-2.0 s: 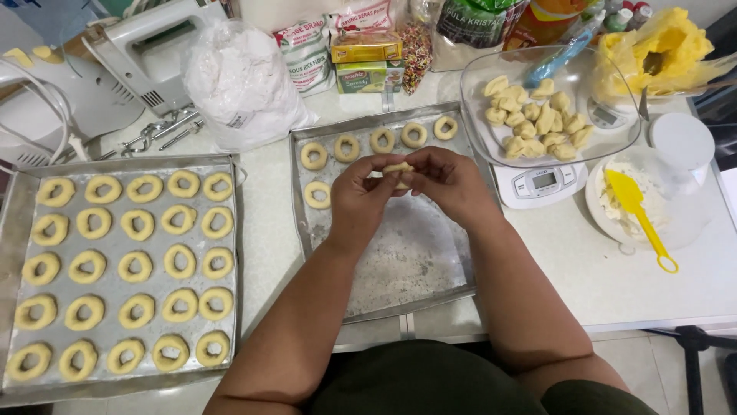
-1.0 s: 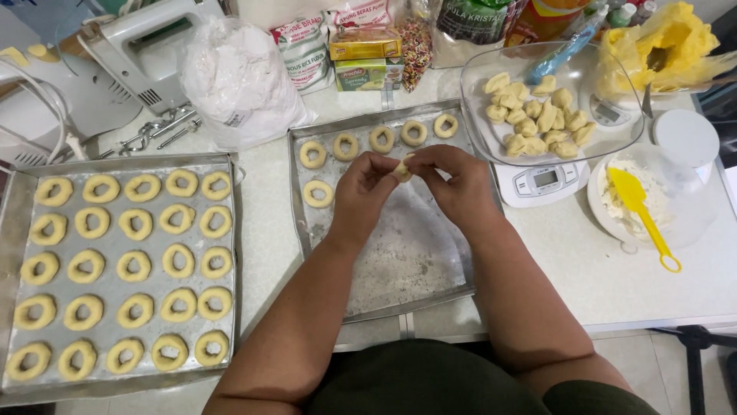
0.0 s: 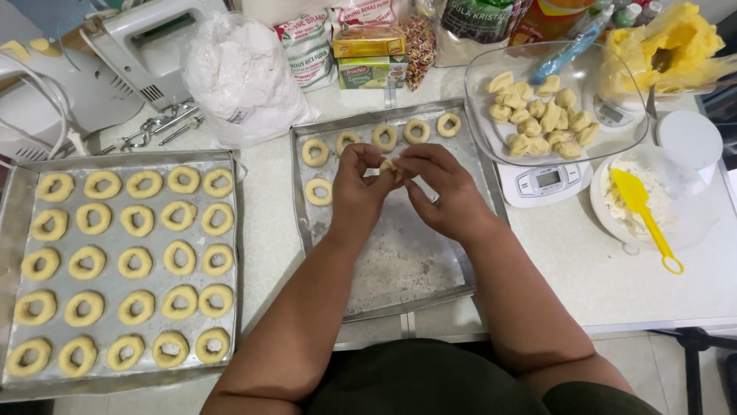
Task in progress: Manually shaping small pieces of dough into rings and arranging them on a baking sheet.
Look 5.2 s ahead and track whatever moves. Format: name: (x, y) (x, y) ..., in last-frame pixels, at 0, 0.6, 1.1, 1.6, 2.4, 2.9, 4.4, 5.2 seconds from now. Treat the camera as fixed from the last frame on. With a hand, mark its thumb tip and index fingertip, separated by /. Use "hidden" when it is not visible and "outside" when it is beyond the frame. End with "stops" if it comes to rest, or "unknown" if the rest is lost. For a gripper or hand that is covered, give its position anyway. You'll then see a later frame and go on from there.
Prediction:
small dough piece shaped into a ring: (389, 167) (398, 165) (400, 165) (398, 167) (407, 168) (402, 163) (404, 177) (404, 174)
left hand: (386, 168)/(379, 155) (406, 173)/(396, 167) (399, 161)/(389, 159) (403, 168)/(392, 162) (399, 160)/(404, 154) (404, 164)/(399, 153) (399, 161)/(412, 154) (393, 157)/(412, 161)
right hand: (407, 176)/(397, 164) (416, 165)/(405, 169) (416, 163)/(408, 167) (405, 171)/(406, 169) (428, 156)/(415, 158) (414, 162)/(412, 159) (410, 168)/(409, 164) (405, 178)/(413, 174)

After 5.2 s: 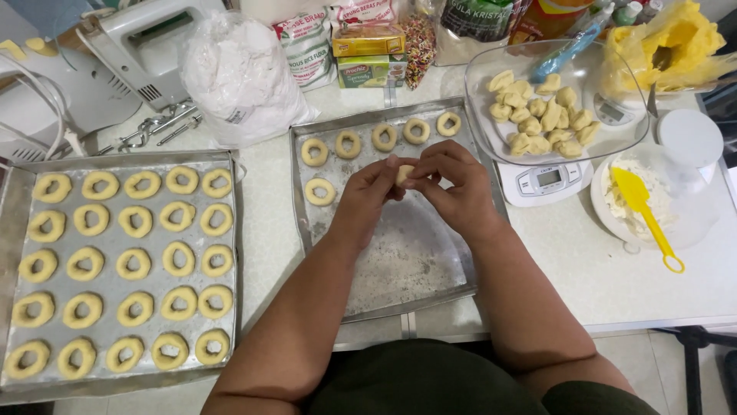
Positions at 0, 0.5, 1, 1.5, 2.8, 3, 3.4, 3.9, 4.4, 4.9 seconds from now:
left hand: (393, 157)/(412, 161) (397, 158)/(410, 163) (403, 161)/(408, 148) (423, 179)/(418, 155) (422, 180)/(409, 155) (421, 175)/(414, 157) (404, 159)/(405, 148) (414, 167)/(410, 161) (407, 165)/(406, 173) (410, 170)/(409, 177)
right hand: (405, 178)/(413, 174) (406, 176)/(408, 169) (420, 161)/(420, 143) (417, 173)/(419, 164) (416, 161)/(418, 158) (421, 160)/(421, 157) (413, 167)/(418, 141) (410, 169)/(415, 159) (417, 171)/(417, 174) (413, 185)/(418, 176)

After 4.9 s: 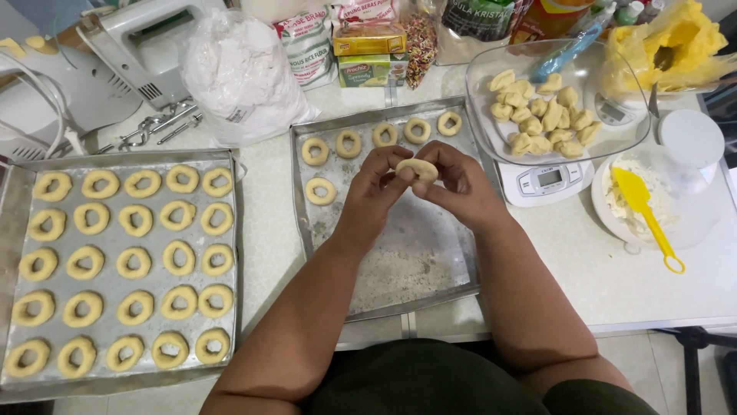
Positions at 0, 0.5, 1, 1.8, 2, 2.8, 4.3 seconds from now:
left hand: (410, 170)/(409, 177) (412, 170)/(409, 174) (404, 166)/(411, 174) (392, 158)/(398, 172) (417, 174)/(410, 181) (399, 167)/(399, 175) (413, 179)/(407, 160)
right hand: (413, 185)/(418, 176) (422, 171)/(420, 166) (417, 172)/(413, 164) (412, 184)/(412, 148) (422, 176)/(425, 136) (418, 175)/(419, 127) (429, 153)/(421, 152)

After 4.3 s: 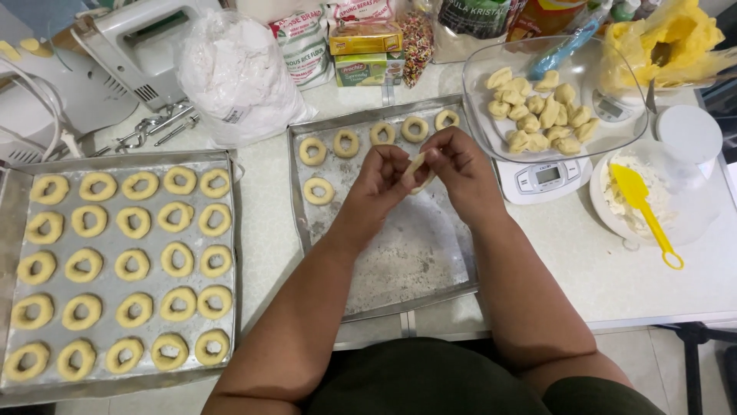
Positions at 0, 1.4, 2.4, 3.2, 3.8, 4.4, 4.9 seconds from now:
left hand: (412, 178)/(405, 159) (411, 172)/(411, 164) (392, 162)/(394, 149) (399, 166)/(391, 148) (406, 168)/(399, 141) (395, 165)/(384, 142) (402, 168)/(384, 148)
right hand: (427, 152)/(419, 150) (414, 164)/(414, 160) (415, 161)/(408, 157) (406, 172)/(402, 158) (420, 157)/(416, 150) (415, 160)/(410, 148) (407, 172)/(405, 167)

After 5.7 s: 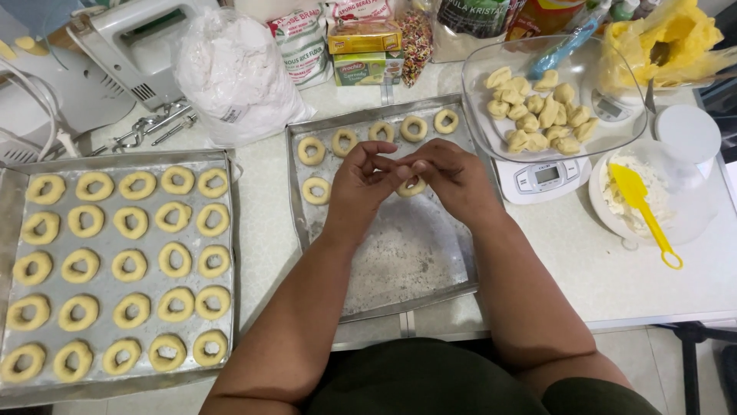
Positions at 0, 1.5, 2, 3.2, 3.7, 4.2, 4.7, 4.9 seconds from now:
small dough piece shaped into a ring: (411, 182) (402, 174) (406, 173) (417, 169) (401, 192) (382, 217) (376, 211) (361, 200)
left hand: (408, 168)/(394, 147) (383, 156)/(381, 148) (394, 162)/(392, 153) (403, 161)/(397, 139) (385, 187)/(383, 176) (393, 197)/(389, 190) (370, 188)/(369, 187) (355, 182)/(354, 171)
right hand: (414, 157)/(403, 162) (403, 186)/(407, 134) (405, 185)/(408, 131) (424, 160)/(426, 110) (411, 183)/(407, 139) (389, 208)/(386, 172) (389, 202)/(383, 166) (371, 195)/(365, 170)

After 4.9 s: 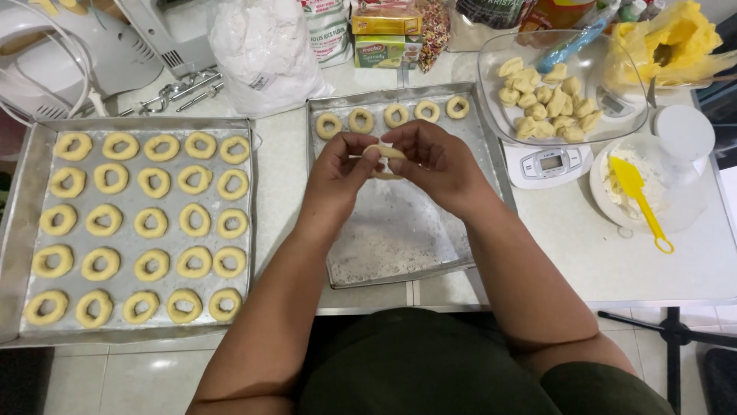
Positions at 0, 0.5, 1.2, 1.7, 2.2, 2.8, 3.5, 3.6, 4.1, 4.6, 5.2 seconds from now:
small dough piece shaped into a ring: (385, 161) (337, 185) (330, 195) stops
small lump of dough: hidden hidden hidden hidden (522, 84) (571, 38) (397, 163) (401, 168) (387, 164) (384, 162) (390, 166)
left hand: (375, 151)/(375, 141) (314, 147)/(309, 131) (323, 147)/(320, 135) (367, 153)/(369, 143) (367, 157)/(368, 146) (376, 159)/(380, 146) (401, 164)/(395, 153) (400, 164)/(398, 156) (383, 165)/(386, 155) (392, 170)/(388, 155) (393, 175)/(383, 159)
right hand: (389, 165)/(385, 140) (339, 183)/(331, 180) (395, 137)/(388, 130) (570, 38)/(574, 36) (526, 91)/(523, 87) (586, 41)/(592, 38) (398, 167)/(399, 151) (404, 167)/(404, 156) (395, 169)/(394, 157) stops

